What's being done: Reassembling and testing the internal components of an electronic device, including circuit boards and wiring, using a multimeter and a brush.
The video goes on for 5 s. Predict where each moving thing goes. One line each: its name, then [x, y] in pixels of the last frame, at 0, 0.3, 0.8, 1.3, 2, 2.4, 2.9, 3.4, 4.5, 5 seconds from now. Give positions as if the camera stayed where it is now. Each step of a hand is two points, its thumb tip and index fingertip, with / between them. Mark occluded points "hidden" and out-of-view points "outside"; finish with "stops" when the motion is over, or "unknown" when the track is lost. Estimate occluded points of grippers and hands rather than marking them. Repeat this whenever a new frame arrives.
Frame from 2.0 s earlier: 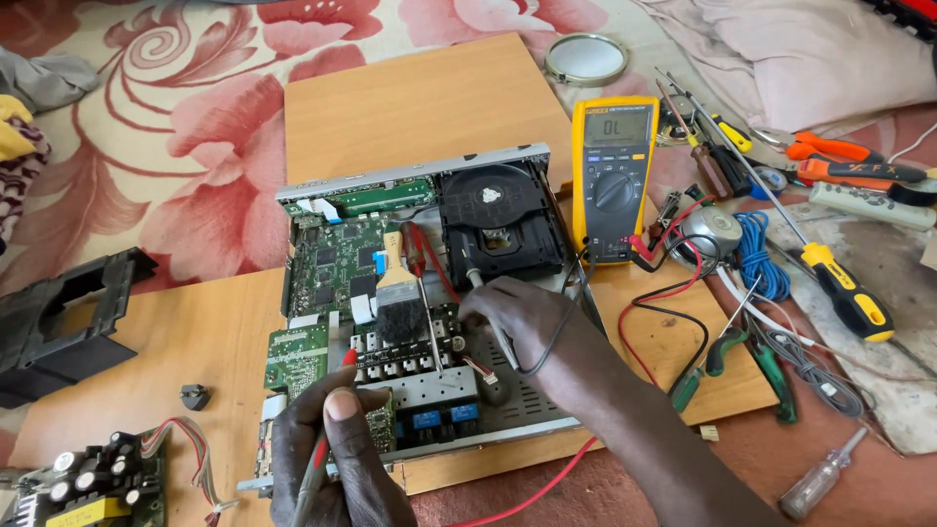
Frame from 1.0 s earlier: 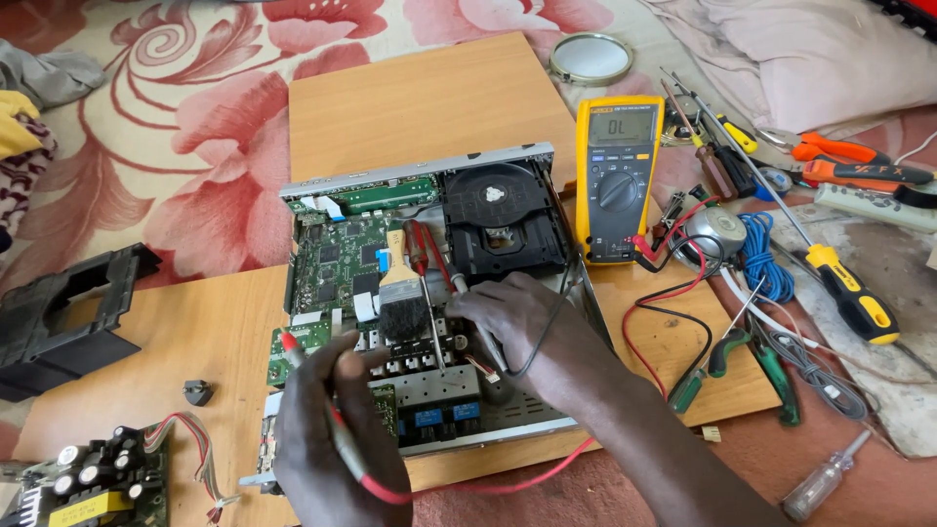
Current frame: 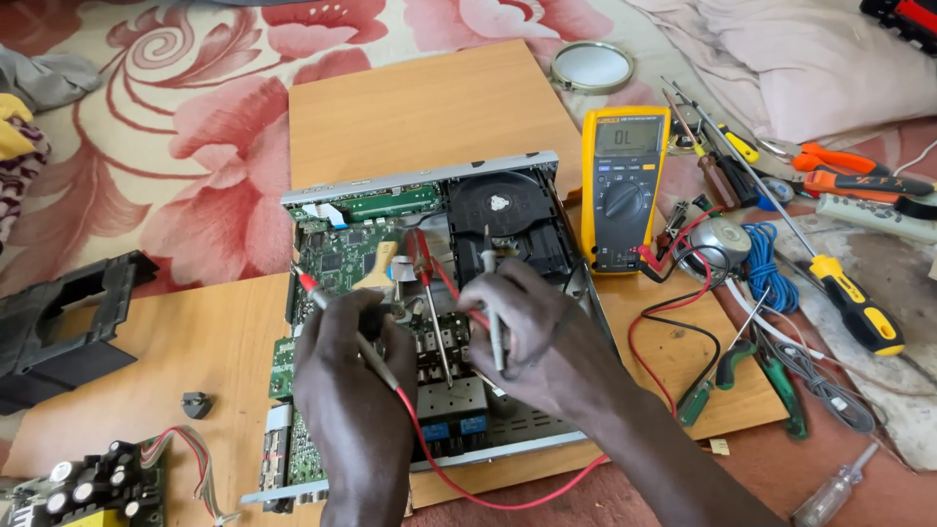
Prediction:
grey multimeter probe with red tip and red lead: [353, 337] [358, 357] [374, 357] [398, 358] [414, 354] [416, 352] [417, 353] [406, 355] [234, 425] [221, 492]
grey multimeter probe with black lead: [493, 310] [573, 259] [593, 252] [561, 264] [575, 240] [570, 237] [577, 241] [501, 294] [583, 284] [473, 327]
wooden-handled paintbrush: [376, 283] [383, 249] [407, 256] [422, 266] [436, 271] [437, 269] [440, 264] [420, 248] [548, 209] [535, 212]
red tweezers: [458, 296] [532, 221] [550, 184] [544, 200] [537, 193] [532, 190] [523, 197] [511, 194] stops
left hand: [387, 327]/[383, 299] [396, 313]/[388, 305] [420, 313]/[408, 320] [436, 319]/[426, 322] [453, 319]/[443, 320] [455, 320]/[446, 318] [458, 321]/[445, 319] [449, 322]/[436, 325] [214, 376]/[237, 311] [203, 410]/[280, 390]
right hand: [479, 333]/[467, 309] [541, 263]/[533, 244] [569, 233]/[561, 214] [571, 265]/[538, 231] [573, 245]/[544, 229] [546, 239]/[535, 201] [527, 258]/[540, 239] [451, 302]/[447, 260] [547, 235]/[538, 228] [429, 359]/[418, 355]

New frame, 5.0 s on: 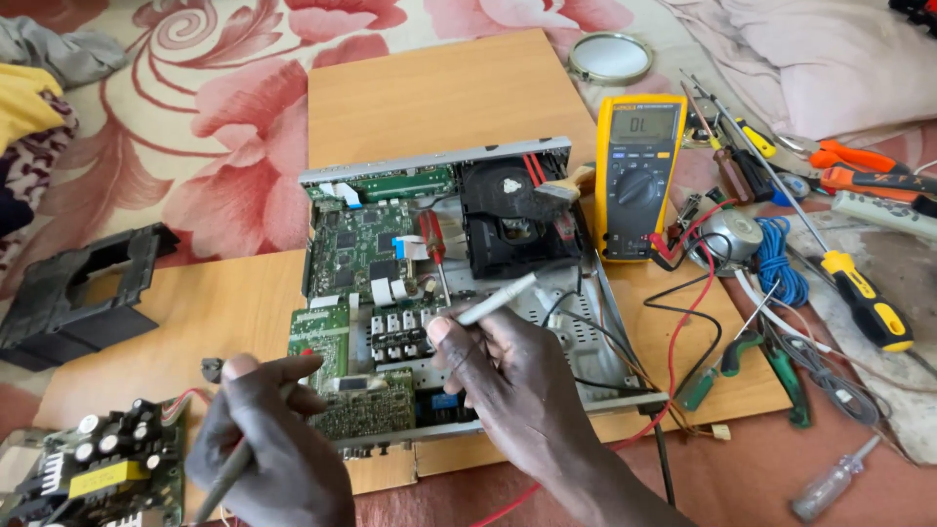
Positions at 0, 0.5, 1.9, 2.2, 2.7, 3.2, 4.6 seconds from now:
grey multimeter probe with red tip and red lead: [249, 444] [261, 487] [281, 467] [292, 468] [306, 454] [308, 451] [318, 442]
grey multimeter probe with black lead: [490, 303] [498, 301] [461, 362] [487, 332] [472, 350] [472, 347] [466, 359]
left hand: [235, 366]/[305, 354] [260, 426]/[245, 403] [323, 422]/[327, 413] [328, 429]/[343, 419] [352, 423]/[357, 419] [354, 422]/[357, 416] [361, 418]/[359, 411]
right hand: [448, 331]/[435, 329] [441, 332]/[439, 339] [415, 386]/[413, 373] [441, 371]/[440, 383] [430, 388]/[422, 397] [433, 391]/[424, 394] [430, 402]/[422, 405]

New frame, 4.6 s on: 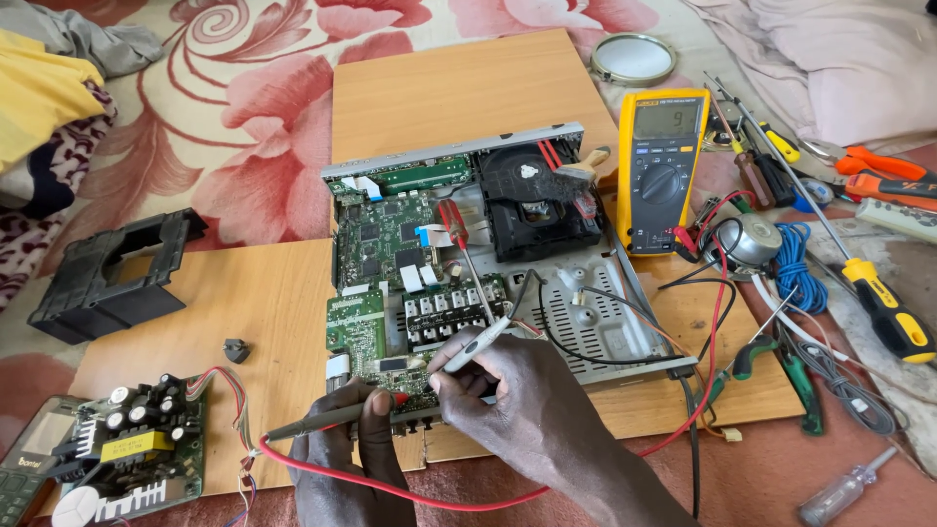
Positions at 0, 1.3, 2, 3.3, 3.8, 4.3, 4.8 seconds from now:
grey multimeter probe with red tip and red lead: [331, 419] [336, 424] [352, 373] [356, 357] stops
grey multimeter probe with black lead: [476, 346] [495, 325] [510, 279] [497, 300] stops
open DVD player chassis with circuit boards: [485, 275] [485, 275] [495, 237] stops
left hand: [372, 398]/[370, 392] [377, 396]/[380, 393] [383, 351]/[387, 344] [393, 339]/[395, 336] stops
right hand: [439, 386]/[431, 388] [451, 355]/[448, 364] [466, 300]/[460, 304] [464, 328]/[458, 326] stops

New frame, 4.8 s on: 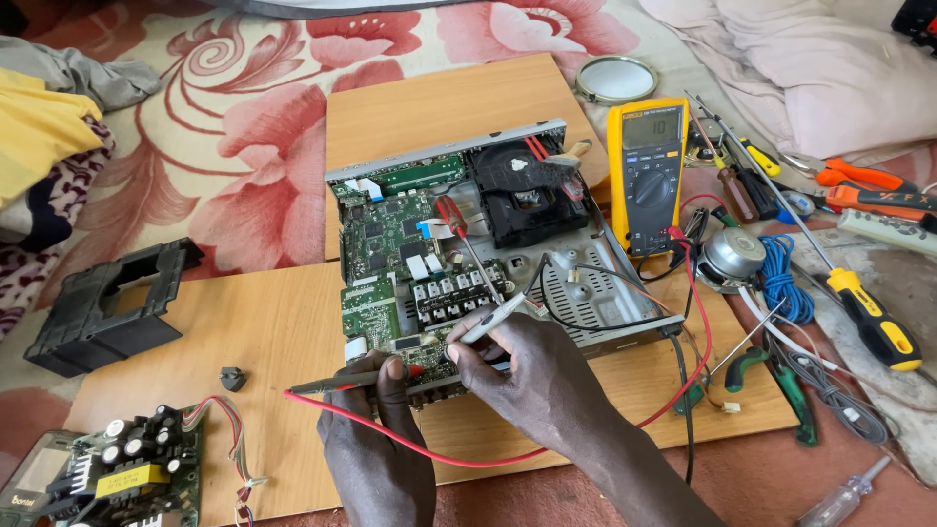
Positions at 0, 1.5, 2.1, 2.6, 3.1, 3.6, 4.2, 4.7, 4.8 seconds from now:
grey multimeter probe with red tip and red lead: [350, 381] [353, 379] [330, 399] [353, 357] [468, 363] [489, 342] [488, 338] stops
grey multimeter probe with black lead: [489, 321] [490, 319] [518, 293] [343, 338] [357, 339] [285, 374] [328, 372] [356, 367] [357, 368]
left hand: [386, 366]/[388, 361] [393, 367]/[390, 362] [363, 383]/[366, 366] [380, 380]/[409, 353] [377, 396]/[398, 343] [286, 370]/[328, 348] [358, 363]/[365, 363] [388, 362]/[390, 363] [388, 361]/[390, 363]
right hand: [457, 350]/[452, 350] [458, 353]/[453, 350] [472, 325]/[463, 320] [413, 392]/[415, 364] [407, 398]/[401, 397] [454, 354]/[448, 356] stops

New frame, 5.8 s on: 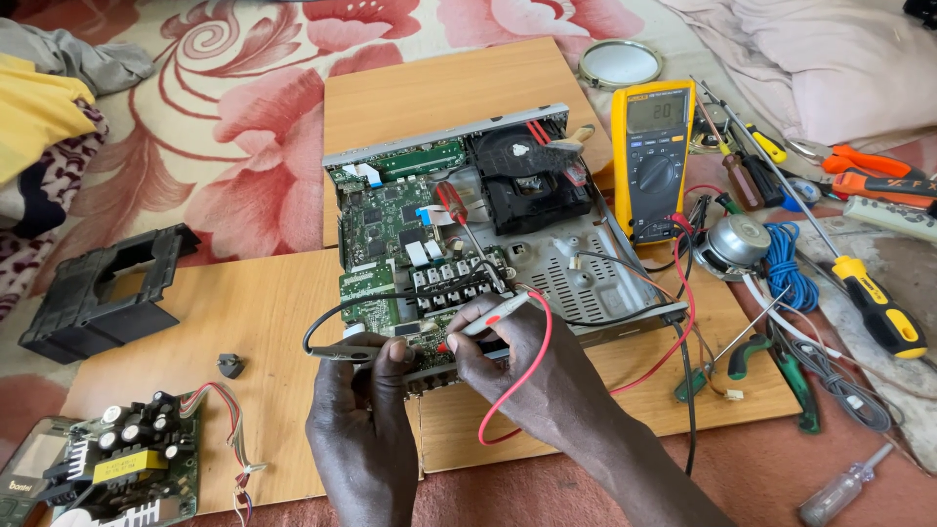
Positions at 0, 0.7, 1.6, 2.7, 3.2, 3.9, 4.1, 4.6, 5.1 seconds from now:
grey multimeter probe with black lead: [359, 353] [359, 353] [348, 357] [340, 358] stops
left hand: [391, 348]/[395, 348] [394, 348]/[395, 348] [382, 345]/[386, 347] [376, 345]/[375, 345] [371, 345]/[378, 349] [366, 345]/[375, 354] [371, 345]/[381, 356] [374, 344]/[382, 355] [372, 345]/[379, 347]

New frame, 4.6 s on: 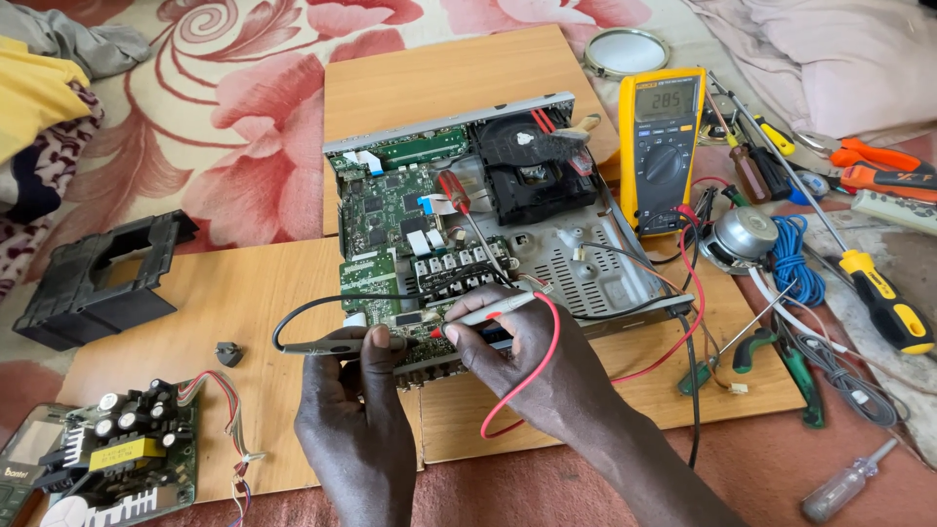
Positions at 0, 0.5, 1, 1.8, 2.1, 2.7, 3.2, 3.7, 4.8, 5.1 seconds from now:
grey multimeter probe with red tip and red lead: [486, 312] [488, 314] [487, 314] [489, 312] [601, 259] [636, 230] [655, 271] [632, 278] [550, 366] [561, 354]
grey multimeter probe with black lead: [337, 346] [337, 347] [335, 348] [337, 346] [324, 353] [330, 363] [306, 428] [349, 433] [411, 421] [469, 354]
left hand: [375, 334]/[383, 345] [373, 335]/[380, 337] [373, 334]/[381, 336] [375, 335]/[382, 339] [358, 336]/[369, 340] [359, 347]/[371, 352] [325, 379]/[353, 399] [353, 376]/[374, 354] [449, 352]/[422, 335] [493, 376]/[455, 365]
right hand: [451, 328]/[448, 333] [456, 327]/[448, 337] [455, 328]/[449, 338] [458, 325]/[453, 332] [571, 263]/[554, 277] [610, 237]/[589, 286] [615, 243]/[602, 231] [590, 256]/[584, 262] [496, 341]/[485, 321] [503, 358]/[480, 324]

